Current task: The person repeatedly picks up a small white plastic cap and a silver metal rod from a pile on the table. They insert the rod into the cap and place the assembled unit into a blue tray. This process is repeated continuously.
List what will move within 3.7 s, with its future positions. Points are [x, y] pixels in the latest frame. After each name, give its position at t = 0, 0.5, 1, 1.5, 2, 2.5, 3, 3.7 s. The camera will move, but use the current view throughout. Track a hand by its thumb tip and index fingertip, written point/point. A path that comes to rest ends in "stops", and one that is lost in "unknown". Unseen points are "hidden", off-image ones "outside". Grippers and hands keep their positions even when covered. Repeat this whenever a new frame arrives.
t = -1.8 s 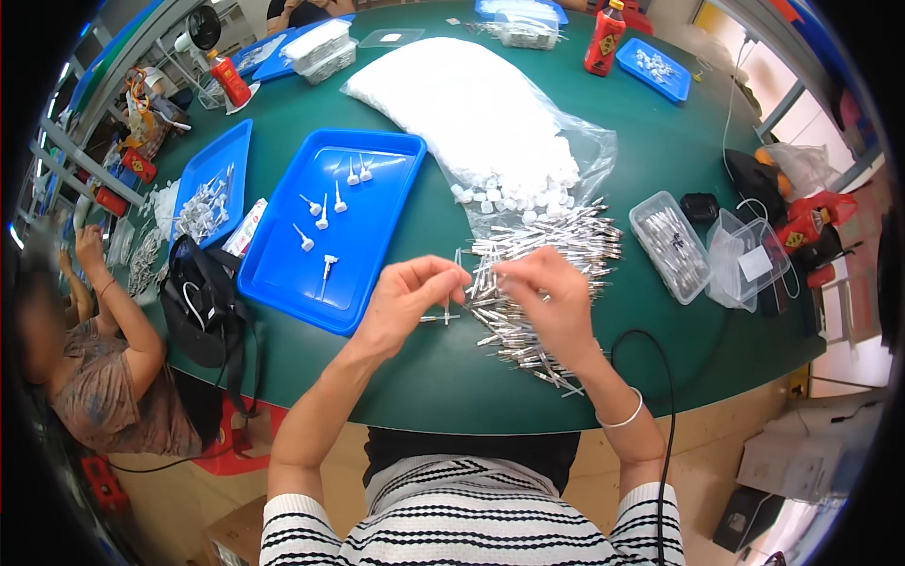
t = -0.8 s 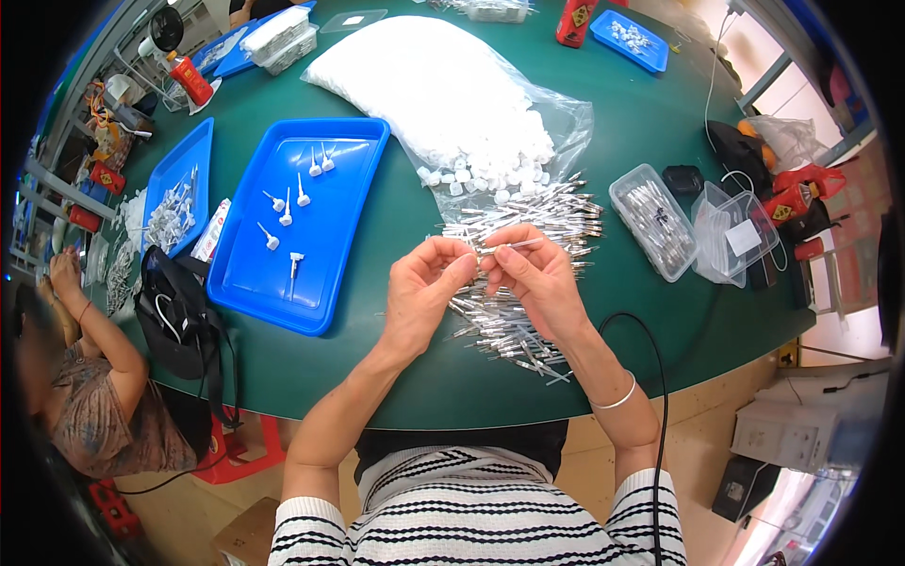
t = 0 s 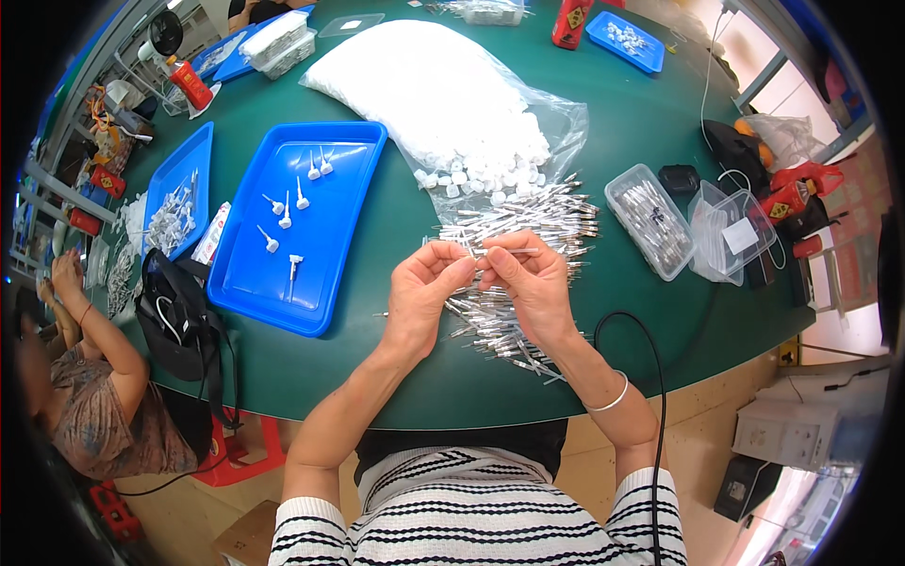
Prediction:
silver metal rod with white sleeve: [506, 252] [502, 256] [557, 220] [554, 221] [511, 247] [518, 243] [509, 252] [507, 256]
small white plastic cap: hidden hidden hidden [452, 192] [466, 267] [470, 264] [461, 260] [457, 264]
left hand: [466, 260]/[465, 258] [462, 256]/[465, 259] [448, 193]/[440, 200] [455, 198]/[439, 200] [457, 261]/[463, 254] [465, 278]/[465, 250] [448, 264]/[453, 245] [456, 265]/[455, 260]
right hand: [497, 253]/[489, 246] [494, 257]/[487, 247] [548, 222]/[539, 212] [542, 222]/[535, 212] [507, 250]/[494, 246] [517, 244]/[501, 240] [506, 254]/[491, 246] [498, 259]/[493, 255]

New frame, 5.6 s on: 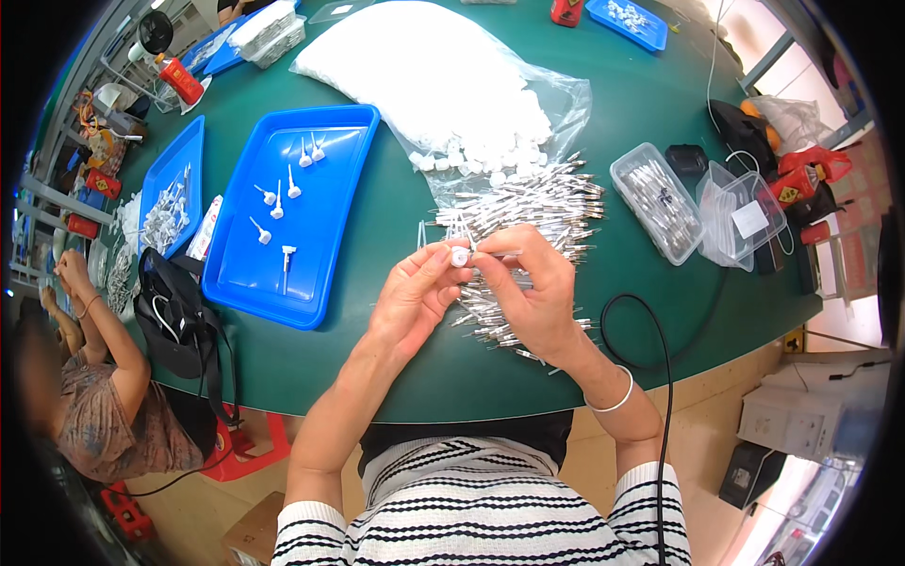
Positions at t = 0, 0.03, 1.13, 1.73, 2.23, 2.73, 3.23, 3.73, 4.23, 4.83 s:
silver metal rod with white sleeve: [492, 255] [493, 255] [492, 258] [490, 258] [489, 257] [488, 256] [489, 257] [486, 257] [485, 261] [472, 257]

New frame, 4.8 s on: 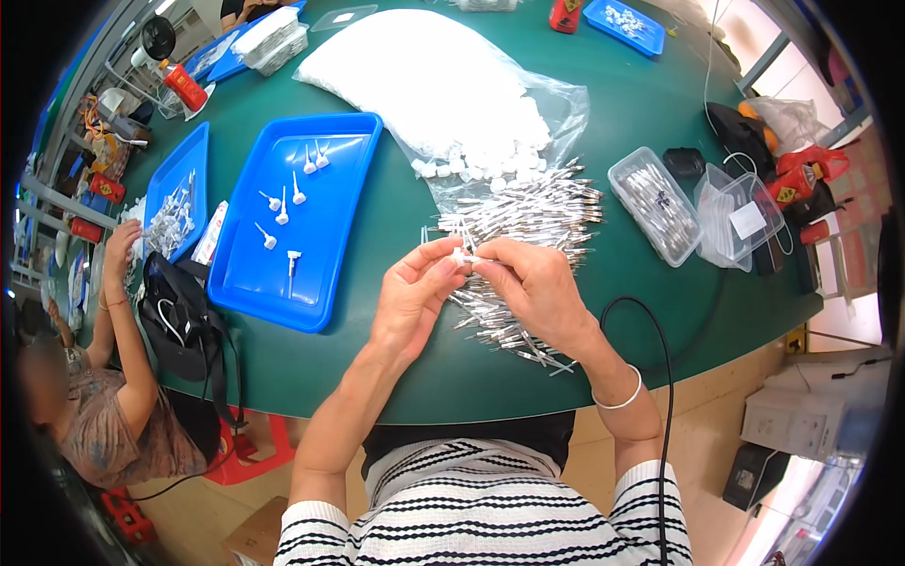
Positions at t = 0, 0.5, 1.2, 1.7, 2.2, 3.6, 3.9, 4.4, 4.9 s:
small white plastic cap: [460, 259] [457, 264] [464, 267] [470, 276] [469, 259] [470, 258] [470, 260] [470, 268] [482, 263]
left hand: [450, 260]/[456, 242] [448, 266]/[454, 250] [465, 281]/[459, 259] [470, 291]/[466, 267] [448, 270]/[442, 261] [445, 261]/[455, 262] [445, 261]/[452, 261] [452, 270]/[452, 271] [435, 259]/[439, 267]
right hand: [482, 266]/[482, 256] [472, 270]/[471, 271] [477, 277]/[471, 265] [475, 287]/[469, 276] [475, 270]/[475, 256] [475, 270]/[474, 255] [477, 272]/[474, 257] [476, 276]/[473, 265] [479, 275]/[479, 260]

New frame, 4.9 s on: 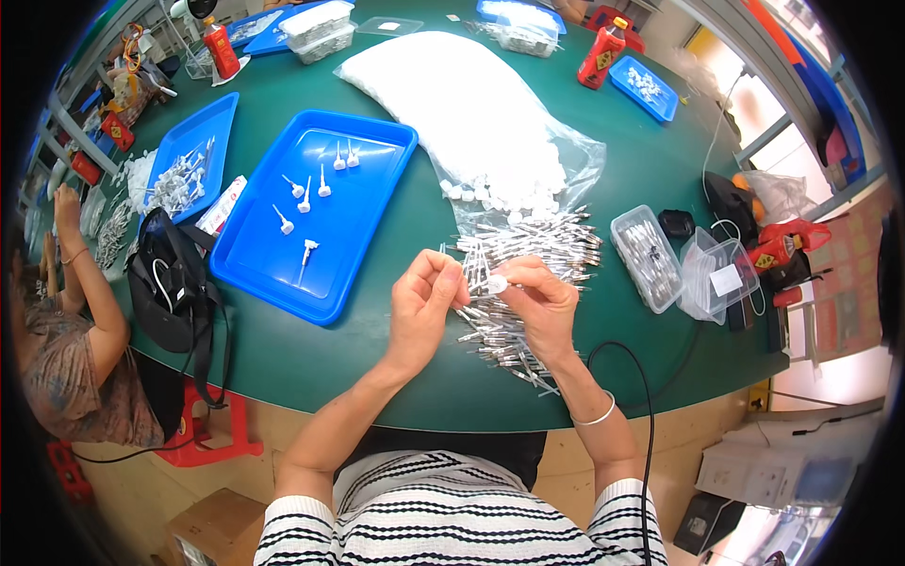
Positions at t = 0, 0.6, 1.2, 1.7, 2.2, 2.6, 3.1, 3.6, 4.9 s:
small white plastic cap: [496, 284] [484, 286] [488, 283] [300, 226] stops
silver metal rod with white sleeve: hidden hidden hidden hidden hidden [446, 242] [545, 243] [540, 247] [509, 269]
left hand: [462, 272]/[461, 280] [474, 283]/[475, 286] [472, 285]/[465, 276] [304, 224]/[301, 206] [435, 273]/[418, 274] [437, 262]/[429, 259] [464, 231]/[466, 219] [449, 208]/[445, 200] [472, 281]/[472, 281]
right hand: [494, 294]/[498, 280] [489, 297]/[495, 282] [489, 294]/[492, 275] [545, 248]/[544, 231] [524, 261]/[520, 246] [511, 269]/[507, 254] [536, 251]/[523, 255] [547, 244]/[530, 242] [505, 271]/[497, 262]

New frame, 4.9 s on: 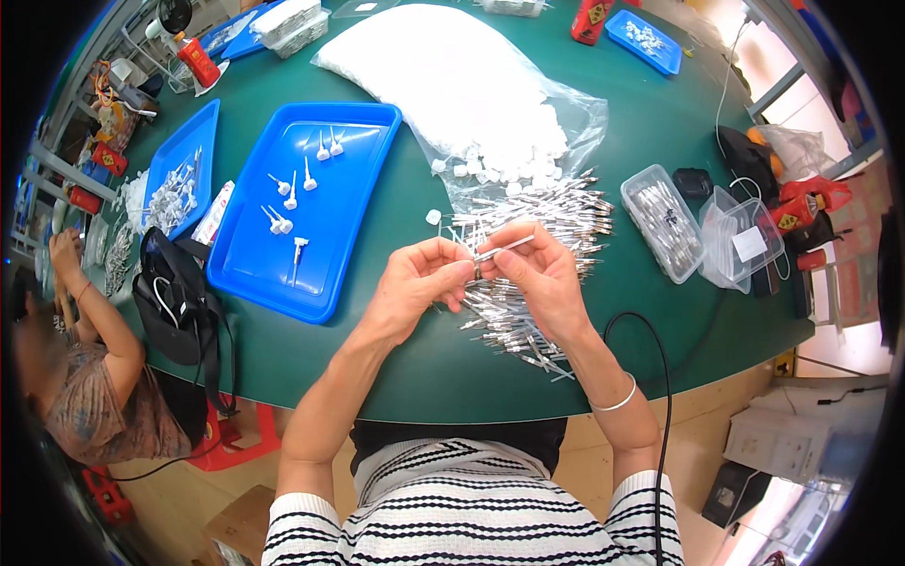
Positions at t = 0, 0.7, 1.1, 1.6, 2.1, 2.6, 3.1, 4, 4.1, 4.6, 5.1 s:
silver metal rod with white sleeve: [506, 248] [510, 248] [505, 251] [532, 241] [519, 249] [518, 254] [526, 255] [514, 261] [515, 262] [510, 263] [506, 265]
left hand: [467, 264]/[468, 264] [471, 261]/[470, 256] [471, 259]/[468, 258] [460, 255]/[470, 238] [467, 266]/[470, 238] [455, 260]/[462, 238] [454, 254]/[473, 246] [456, 256]/[477, 251] stops
right hand: [502, 251]/[494, 241] [502, 256]/[499, 243] [499, 259]/[493, 245] [520, 247]/[515, 235] [509, 255]/[505, 247] [504, 260]/[502, 250] [509, 259]/[511, 253] [497, 266]/[501, 255] stops

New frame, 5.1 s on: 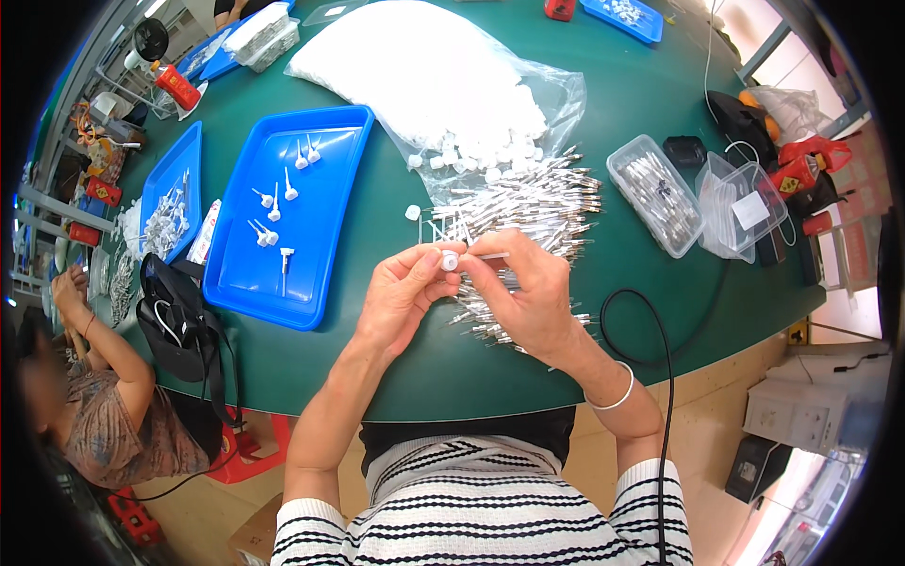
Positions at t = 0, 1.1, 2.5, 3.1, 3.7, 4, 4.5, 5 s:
silver metal rod with white sleeve: [482, 256] [478, 259] [480, 256] [471, 260] [463, 260] hidden hidden hidden
small white plastic cap: [448, 260] [449, 264] [449, 259] [457, 259] [449, 259] [451, 260] [450, 263] [458, 243]
left hand: [433, 250]/[458, 247] [434, 251]/[459, 254] [438, 252]/[453, 249] [448, 264]/[450, 246] [447, 267]/[441, 245] [448, 275]/[443, 247] [447, 275]/[445, 251] [438, 264]/[427, 235]
right hand: [466, 262]/[472, 248] [467, 263]/[473, 257] [462, 260]/[461, 255] [474, 265]/[471, 257] [464, 267]/[465, 255] [467, 272]/[464, 265] [460, 270]/[453, 263] [470, 257]/[469, 247]

